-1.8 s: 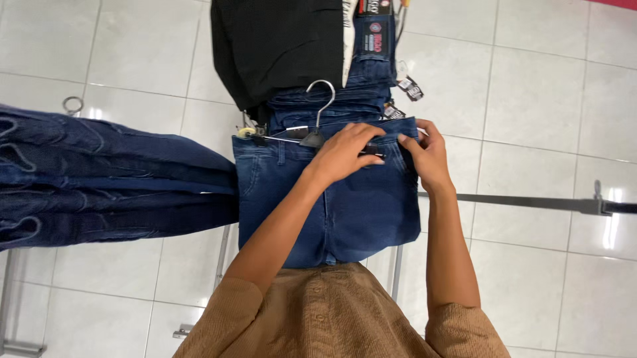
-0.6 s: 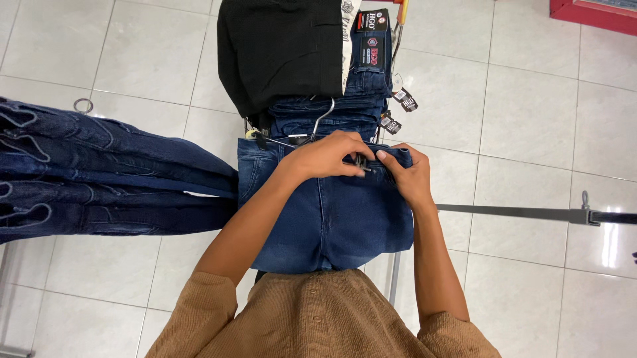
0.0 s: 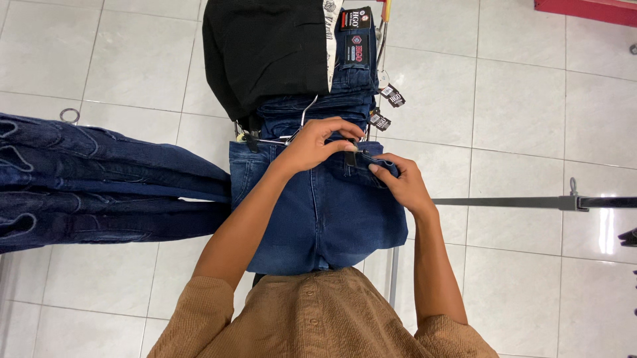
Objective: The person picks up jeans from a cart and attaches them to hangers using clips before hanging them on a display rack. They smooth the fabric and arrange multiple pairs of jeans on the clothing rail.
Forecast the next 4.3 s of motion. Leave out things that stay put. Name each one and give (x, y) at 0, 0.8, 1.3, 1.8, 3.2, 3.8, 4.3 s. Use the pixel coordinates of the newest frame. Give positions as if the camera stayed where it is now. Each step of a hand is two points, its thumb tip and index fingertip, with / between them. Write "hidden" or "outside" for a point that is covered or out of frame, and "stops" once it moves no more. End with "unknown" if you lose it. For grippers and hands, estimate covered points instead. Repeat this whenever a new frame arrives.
faded dark blue jeans: (320, 211) (320, 211) (319, 214) (320, 210) (317, 220) (320, 226) (322, 226)
clip hanger with yellow tag: (296, 140) (296, 139) (297, 142) (299, 140) (324, 155) (328, 160) (330, 163)
left hand: (356, 150)/(364, 135) (356, 146)/(361, 139) (361, 148)/(363, 139) (359, 147)/(366, 119) (188, 157)/(205, 179) (257, 183)/(247, 156) (270, 172)/(268, 147)
right hand: (370, 166)/(367, 160) (361, 164)/(359, 159) (368, 159)/(370, 163) (373, 158)/(373, 163) (398, 179)/(408, 162) (390, 175)/(391, 153) (379, 176)/(382, 173)

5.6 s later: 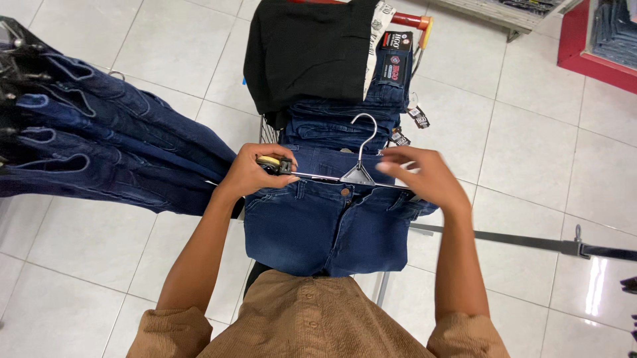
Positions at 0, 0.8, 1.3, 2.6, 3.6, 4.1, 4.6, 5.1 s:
faded dark blue jeans: (330, 229) (330, 225) (331, 244) outside outside outside outside outside
clip hanger with yellow tag: (357, 176) (359, 162) (360, 178) (254, 291) (147, 309) (12, 241) outside outside
left hand: (297, 178)/(297, 161) (272, 167)/(271, 150) (266, 181)/(266, 161) (180, 309)/(166, 304) outside/(37, 352) outside outside outside
right hand: (383, 163)/(382, 148) (362, 164)/(368, 159) (357, 186)/(364, 176) (240, 337)/(238, 330) outside/(111, 345) outside outside outside

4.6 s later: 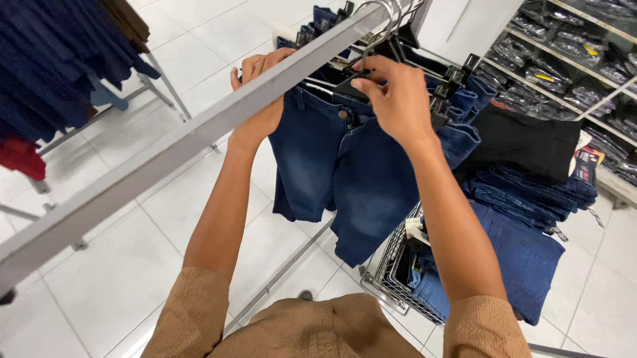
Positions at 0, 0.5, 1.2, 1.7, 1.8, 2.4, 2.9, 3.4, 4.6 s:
faded dark blue jeans: (348, 169) (352, 164) (354, 167) (348, 171) (349, 171) (351, 176) (346, 174) (339, 160) (366, 148)
left hand: (281, 78)/(291, 54) (309, 68)/(304, 54) (285, 90)/(265, 75) (285, 106)/(283, 105) (286, 109)/(284, 109) (279, 141)/(274, 146) (285, 172)/(275, 179) (289, 194)/(282, 189) (289, 231)/(277, 227)
right hand: (354, 83)/(355, 68) (356, 77)/(363, 65) (431, 149)/(477, 122) (420, 161)/(439, 175) (425, 159)/(441, 174) (420, 195)/(425, 191) (398, 210)/(406, 205) (389, 216)/(387, 222) (342, 250)/(350, 254)

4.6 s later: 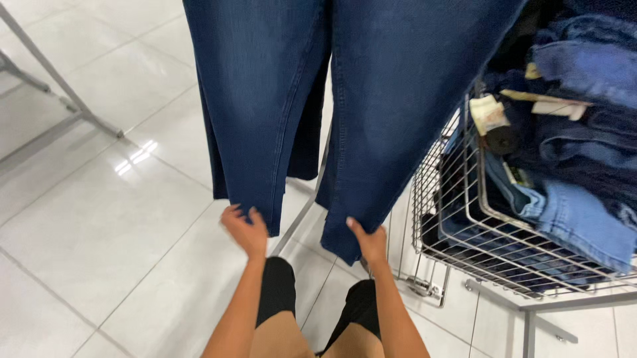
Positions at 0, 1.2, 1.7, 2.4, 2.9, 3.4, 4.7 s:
faded dark blue jeans: (343, 80) (335, 60) (325, 76) (332, 38) (309, 55) (316, 85) outside
left hand: (252, 213)/(229, 208) (337, 183)/(329, 188) (273, 240)/(271, 230) (207, 50)/(203, 64) (231, 149)/(225, 146) (252, 241)/(246, 241) (263, 141)/(253, 158)
right hand: (346, 223)/(358, 228) (351, 195)/(360, 206) (314, 278)/(323, 285) (281, 57)/(288, 54) (267, 139)/(278, 125) (261, 242)/(267, 239) (372, 215)/(365, 206)

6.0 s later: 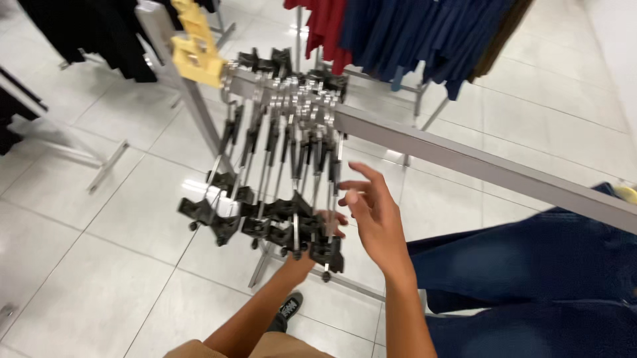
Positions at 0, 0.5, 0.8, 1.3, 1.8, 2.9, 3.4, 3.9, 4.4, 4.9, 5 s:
metal hanger with black clips: (334, 164) (350, 159) (401, 171) (486, 234) (486, 234) outside outside outside stops
left hand: (328, 225)/(332, 227) (332, 215)/(333, 216) (349, 207)/(357, 209) (407, 260)/(414, 257) (447, 243)/(402, 176) outside outside (616, 333)/outside outside outside outside
right hand: (351, 193)/(352, 168) (348, 167)/(353, 155) (402, 177)/(402, 157) (510, 284)/(505, 266) (473, 318)/(467, 300) outside outside outside outside outside outside

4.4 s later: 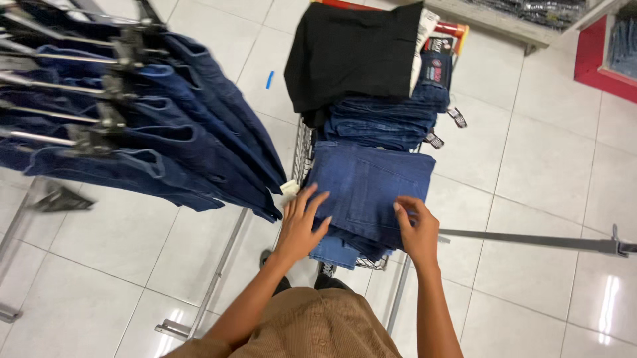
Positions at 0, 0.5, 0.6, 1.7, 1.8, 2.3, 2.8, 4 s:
indigo blue jeans: (370, 191) (370, 186) (369, 183) (372, 188) (373, 186) (383, 187) (374, 202) outside
left hand: (326, 216)/(325, 193) (324, 182)/(300, 172) (324, 181)/(307, 171) (315, 185)/(291, 177) (319, 192)/(285, 187) (352, 202)/(328, 185) (350, 232)/(346, 221) (176, 342)/(157, 317)
right hand: (392, 205)/(393, 199) (359, 206)/(362, 195) (360, 200)/(363, 191) (381, 193)/(380, 195) (380, 193)/(380, 195) (357, 208)/(357, 206) (368, 232)/(365, 229) (403, 352)/(400, 349)

